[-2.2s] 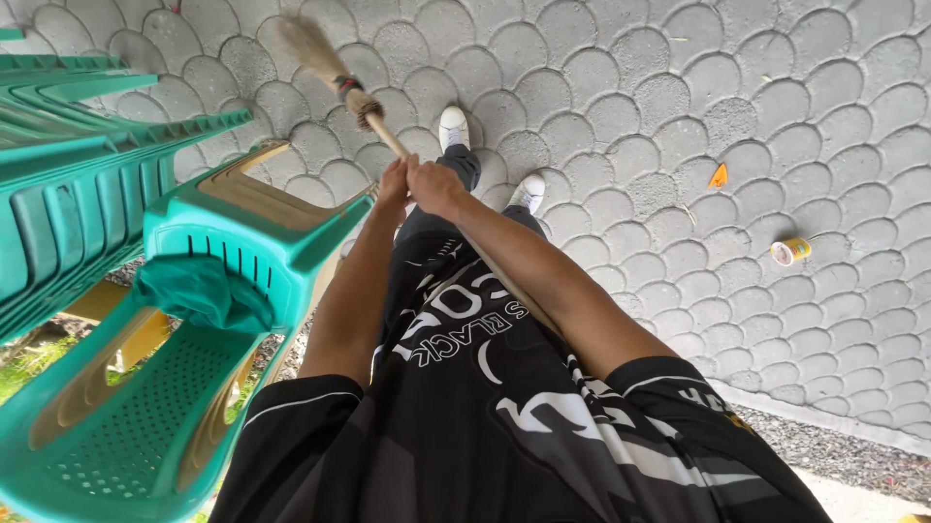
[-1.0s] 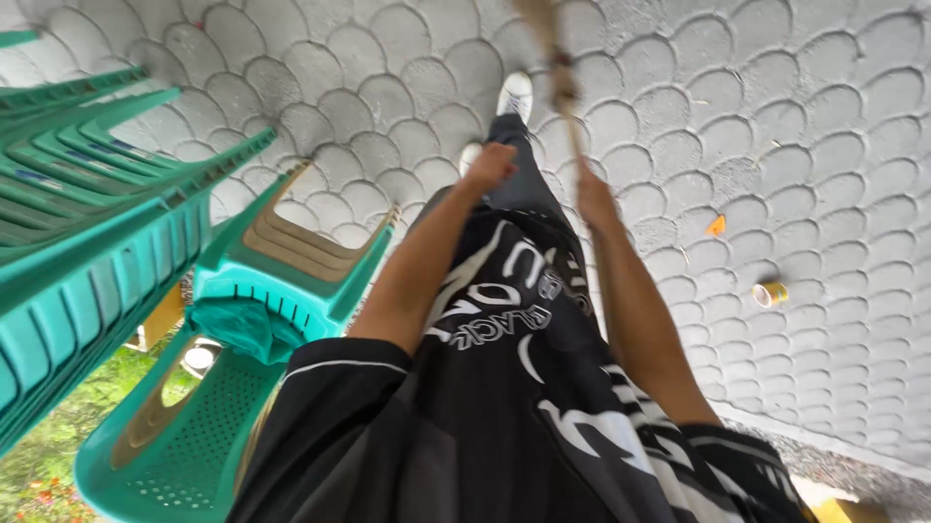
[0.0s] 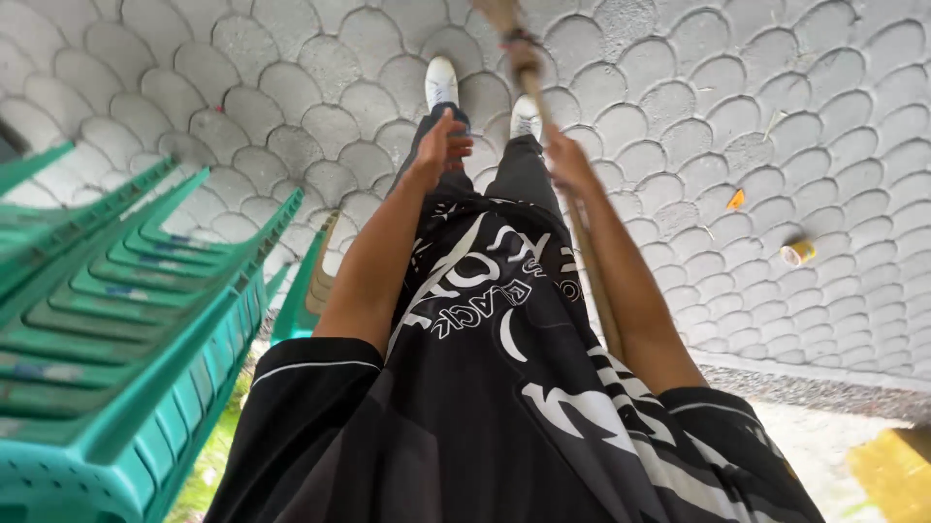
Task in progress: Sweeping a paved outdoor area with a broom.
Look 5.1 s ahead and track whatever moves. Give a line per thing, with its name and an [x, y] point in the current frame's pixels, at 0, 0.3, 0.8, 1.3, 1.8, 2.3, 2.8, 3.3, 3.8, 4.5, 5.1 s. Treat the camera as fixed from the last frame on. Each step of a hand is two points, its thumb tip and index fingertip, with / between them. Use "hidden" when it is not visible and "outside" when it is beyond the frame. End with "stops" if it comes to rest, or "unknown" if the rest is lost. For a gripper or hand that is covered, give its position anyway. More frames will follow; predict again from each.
stick broom with wooden handle: [550, 134] [612, 154] [487, 53] [821, 66] outside outside outside outside outside outside outside
left hand: [452, 108]/[464, 124] [534, 112]/[534, 121] [484, 52]/[481, 71] [647, 36]/[630, 45] outside/[488, 0] outside outside outside outside outside outside
right hand: [546, 148]/[542, 141] [607, 167]/[617, 146] [513, 75]/[503, 47] [806, 74]/[831, 53] outside outside outside outside outside outside outside

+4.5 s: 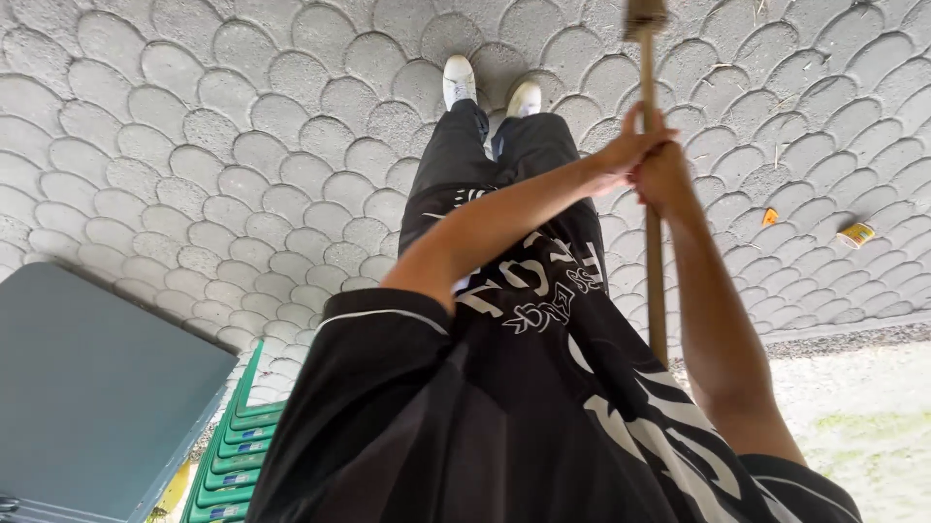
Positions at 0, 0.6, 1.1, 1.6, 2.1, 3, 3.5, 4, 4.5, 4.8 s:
stick broom with wooden handle: [649, 123] [560, 47] outside outside outside outside outside outside outside outside
left hand: [683, 130]/[641, 106] [651, 47]/[607, 60] [758, 29]/[695, 27] [504, 15]/[486, 11] [665, 2]/[622, 8] outside outside outside outside outside
right hand: [641, 147]/[632, 155] [607, 63]/[597, 71] [734, 46]/[722, 59] outside [627, 1]/[619, 21] outside outside outside outside outside

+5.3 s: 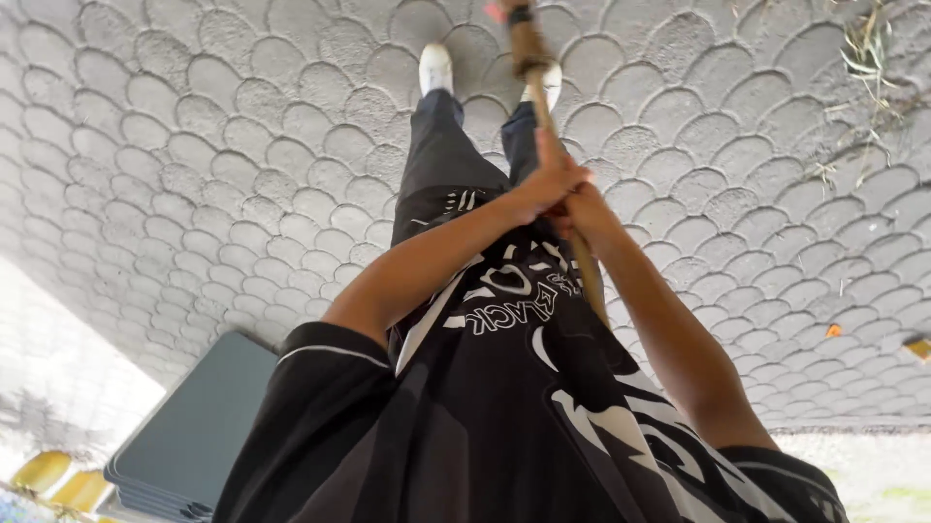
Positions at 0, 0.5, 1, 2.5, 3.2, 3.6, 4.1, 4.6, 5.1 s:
stick broom with wooden handle: [547, 134] [491, 101] [393, 56] [576, 67] outside outside outside outside outside
left hand: [594, 178]/[557, 141] [532, 131]/[521, 126] [446, 92]/[428, 90] [612, 101]/[579, 80] outside outside outside outside outside
right hand: [556, 199]/[550, 193] [483, 126]/[484, 128] [415, 108]/[409, 110] [567, 131]/[564, 122] outside outside outside outside outside

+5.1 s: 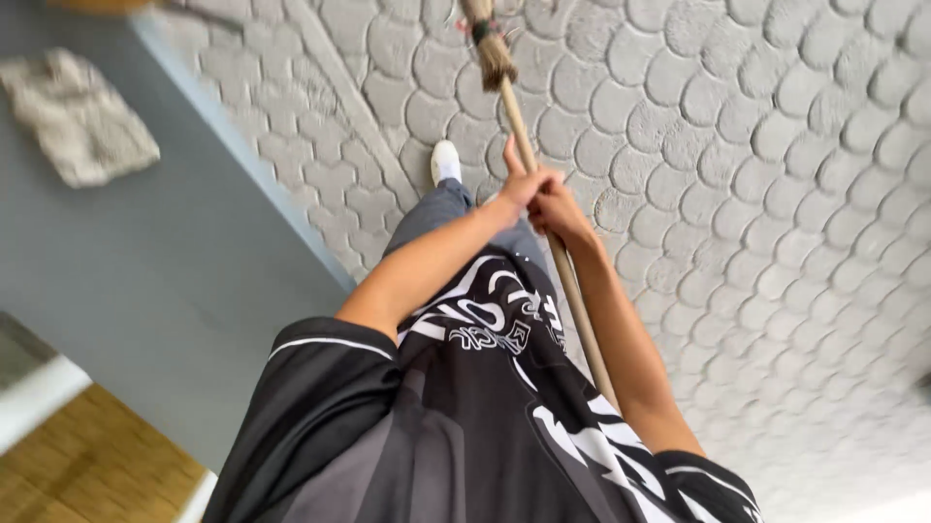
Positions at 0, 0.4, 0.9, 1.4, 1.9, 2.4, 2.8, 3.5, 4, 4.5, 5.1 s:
stick broom with wooden handle: [525, 153] [576, 279] [504, 231] [501, 194] [527, 337] [495, 185] [476, 302] [498, 156] [488, 1] [578, 47] outside
left hand: [562, 173]/[518, 131] [582, 326]/[561, 272] [519, 275]/[513, 233] [519, 244]/[519, 197] [500, 324]/[499, 317] [499, 252]/[492, 247] [471, 323]/[466, 317] [514, 200]/[493, 190] [512, 96]/[489, 41] [575, 120]/[561, 145] outside
right hand: [532, 189]/[531, 188] [554, 322]/[556, 316] [490, 265]/[485, 265] [483, 230]/[483, 224] [522, 347]/[508, 339] [477, 211]/[480, 207] [449, 312]/[447, 309] [467, 226]/[456, 228] [473, 42]/[461, 38] [551, 60]/[554, 64] outside

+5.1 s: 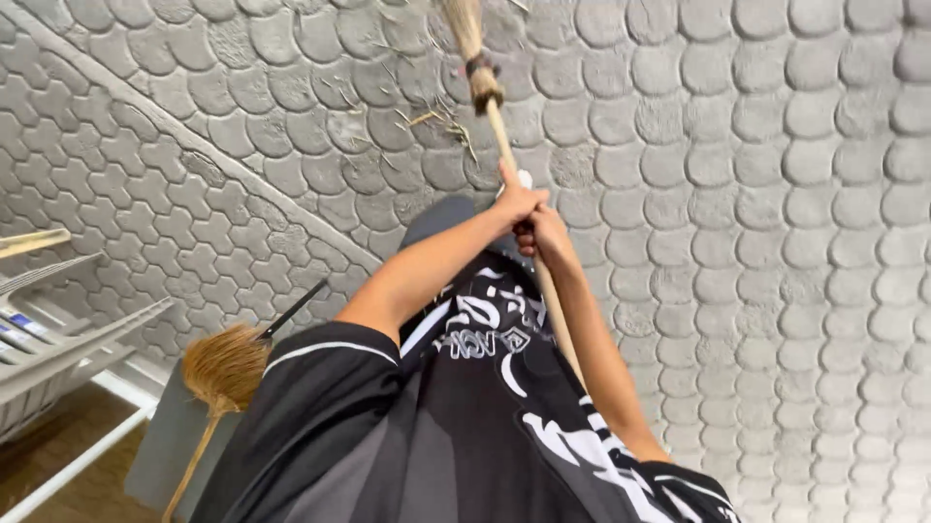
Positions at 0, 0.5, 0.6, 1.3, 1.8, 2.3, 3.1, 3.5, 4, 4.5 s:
stick broom with wooden handle: [511, 167] [662, 220] [627, 200] [734, 142] outside [811, 11] outside outside outside outside
left hand: [552, 204]/[509, 161] [678, 259]/[645, 220] [655, 227]/[621, 200] [733, 202]/[708, 158] [728, 8]/[696, 15] [821, 54]/[758, 45] outside/[840, 2] outside outside outside
right hand: [526, 212]/[527, 212] [653, 246]/[649, 244] [630, 214]/[622, 214] [722, 159]/[728, 150] [705, 2]/[695, 5] [806, 38]/[794, 48] outside outside outside outside

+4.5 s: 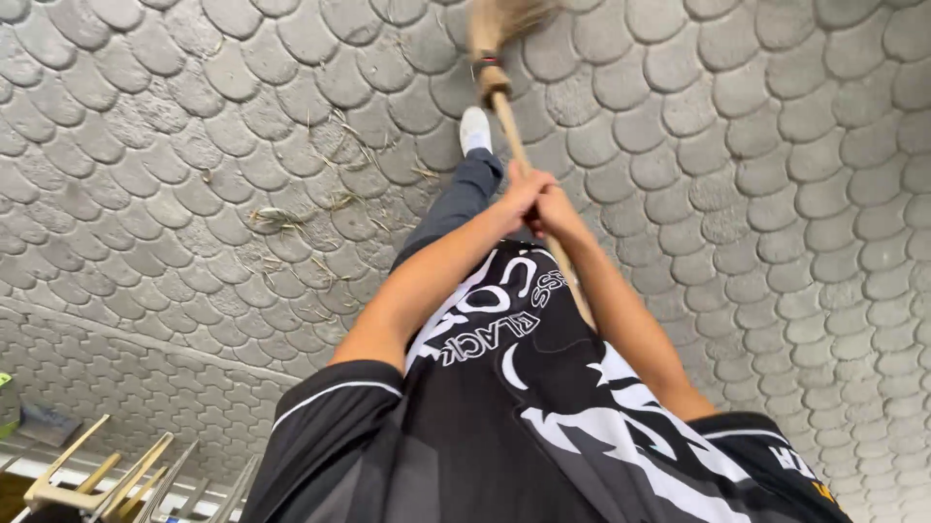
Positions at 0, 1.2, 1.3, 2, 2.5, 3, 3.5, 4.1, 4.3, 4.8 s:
stick broom with wooden handle: [519, 157] outside outside outside outside outside outside outside outside outside
left hand: [547, 172]/[516, 158] outside outside outside outside outside outside outside outside outside
right hand: [536, 194]/[529, 198] outside outside outside outside outside outside outside outside outside

